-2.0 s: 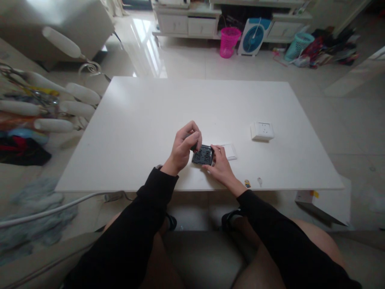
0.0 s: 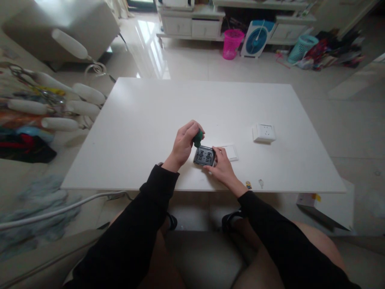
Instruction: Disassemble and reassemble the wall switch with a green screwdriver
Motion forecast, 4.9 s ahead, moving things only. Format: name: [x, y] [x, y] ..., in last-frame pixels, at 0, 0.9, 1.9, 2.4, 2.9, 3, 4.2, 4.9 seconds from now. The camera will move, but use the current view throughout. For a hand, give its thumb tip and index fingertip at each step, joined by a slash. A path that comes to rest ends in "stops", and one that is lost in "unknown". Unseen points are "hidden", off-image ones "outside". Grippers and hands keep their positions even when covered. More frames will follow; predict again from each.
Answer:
left hand: [198, 121]/[202, 135] [193, 117]/[200, 129] [202, 121]/[202, 132] [199, 118]/[203, 135] [200, 120]/[202, 136] [196, 117]/[203, 135] [196, 116]/[202, 134] [192, 116]/[202, 131]

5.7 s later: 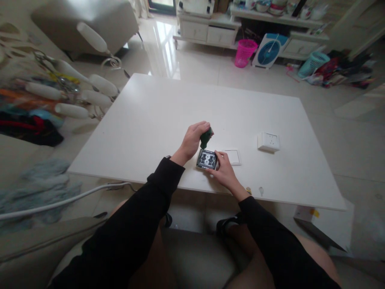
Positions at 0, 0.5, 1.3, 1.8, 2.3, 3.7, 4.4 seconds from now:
green-handled screwdriver: [205, 140] [206, 142] [208, 142] [210, 142] [212, 141] [230, 137] [196, 142]
left hand: [210, 120]/[210, 135] [206, 117]/[210, 143] [207, 116]/[209, 141] [215, 124]/[207, 136] [210, 116]/[213, 136] [197, 112]/[204, 134] [191, 146]/[188, 143]

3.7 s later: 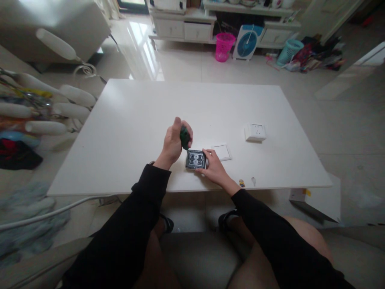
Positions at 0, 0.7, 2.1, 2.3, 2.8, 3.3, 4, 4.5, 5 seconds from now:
green-handled screwdriver: [185, 140] [179, 144] [166, 156] stops
white square switch frame: [221, 152] [221, 152] [217, 154] [216, 155] [236, 155] [241, 160] stops
white switch rocker: hidden hidden hidden hidden [215, 158] [216, 159] [207, 163] stops
left hand: [174, 113]/[188, 135] [179, 147]/[176, 145] [186, 148]/[187, 142] [186, 149]/[187, 143] [192, 171]/[195, 150] [191, 173]/[193, 156] [195, 176]/[198, 159] [202, 169]/[203, 158] [202, 169]/[202, 160]
right hand: [196, 170]/[199, 149] [201, 162]/[203, 148] [218, 163]/[218, 151] [216, 164]/[218, 150] [235, 162]/[240, 148] [220, 165]/[223, 157] [207, 170]/[204, 157] stops

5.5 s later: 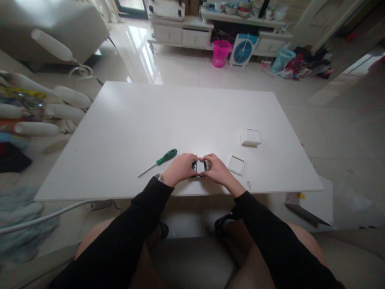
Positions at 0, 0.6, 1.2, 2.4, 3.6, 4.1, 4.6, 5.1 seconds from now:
left hand: [200, 173]/[200, 165] [199, 172]/[201, 164] [193, 178]/[196, 160] [191, 179]/[195, 161] [196, 175]/[194, 164] stops

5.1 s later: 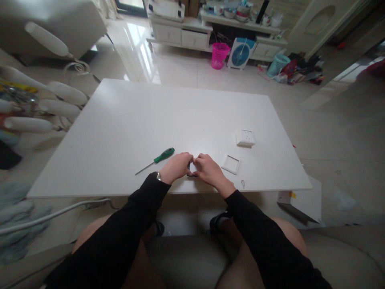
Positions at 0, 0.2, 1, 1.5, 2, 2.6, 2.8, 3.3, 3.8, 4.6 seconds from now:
white square switch frame: [231, 164] [231, 164] [231, 164] [231, 164] [231, 164] [231, 164] [231, 164] [227, 163] [221, 162] [198, 166]
left hand: [191, 173]/[190, 165] [191, 173]/[191, 165] [192, 173]/[191, 163] [191, 173]/[191, 166] [192, 175]/[195, 159] [193, 174]/[196, 164] [193, 174]/[195, 163] [191, 163]/[191, 155] [188, 158]/[189, 155] [193, 166]/[193, 159]
right hand: [193, 174]/[193, 166] [193, 173]/[193, 166] [194, 173]/[193, 162] [194, 173]/[192, 165] [200, 166]/[198, 157] [200, 172]/[198, 161] [200, 172]/[198, 161] [226, 172]/[226, 156] [225, 158]/[222, 155] [201, 176]/[198, 159]

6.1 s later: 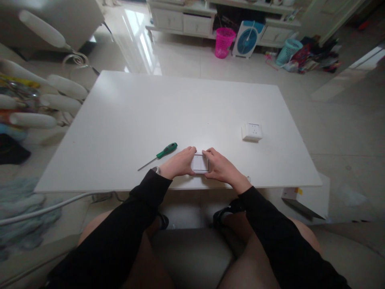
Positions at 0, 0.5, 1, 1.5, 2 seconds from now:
wall switch base with dark mechanism: [201, 165] [201, 165] [201, 165] [199, 165] [235, 159]
white square switch frame: [201, 163] [201, 163] [201, 163] [199, 162] [236, 156]
white switch rocker: [205, 163] [204, 163] [204, 162] [201, 161] [239, 156]
white switch rocker: [198, 163] [197, 163] [198, 162] [196, 161] [233, 155]
left hand: [194, 173]/[195, 159] [195, 173]/[195, 159] [196, 174]/[196, 159] [196, 173]/[196, 159] [202, 161]/[202, 144]
right hand: [206, 173]/[199, 155] [206, 173]/[201, 155] [207, 174]/[202, 154] [203, 173]/[200, 157] [242, 165]/[239, 150]

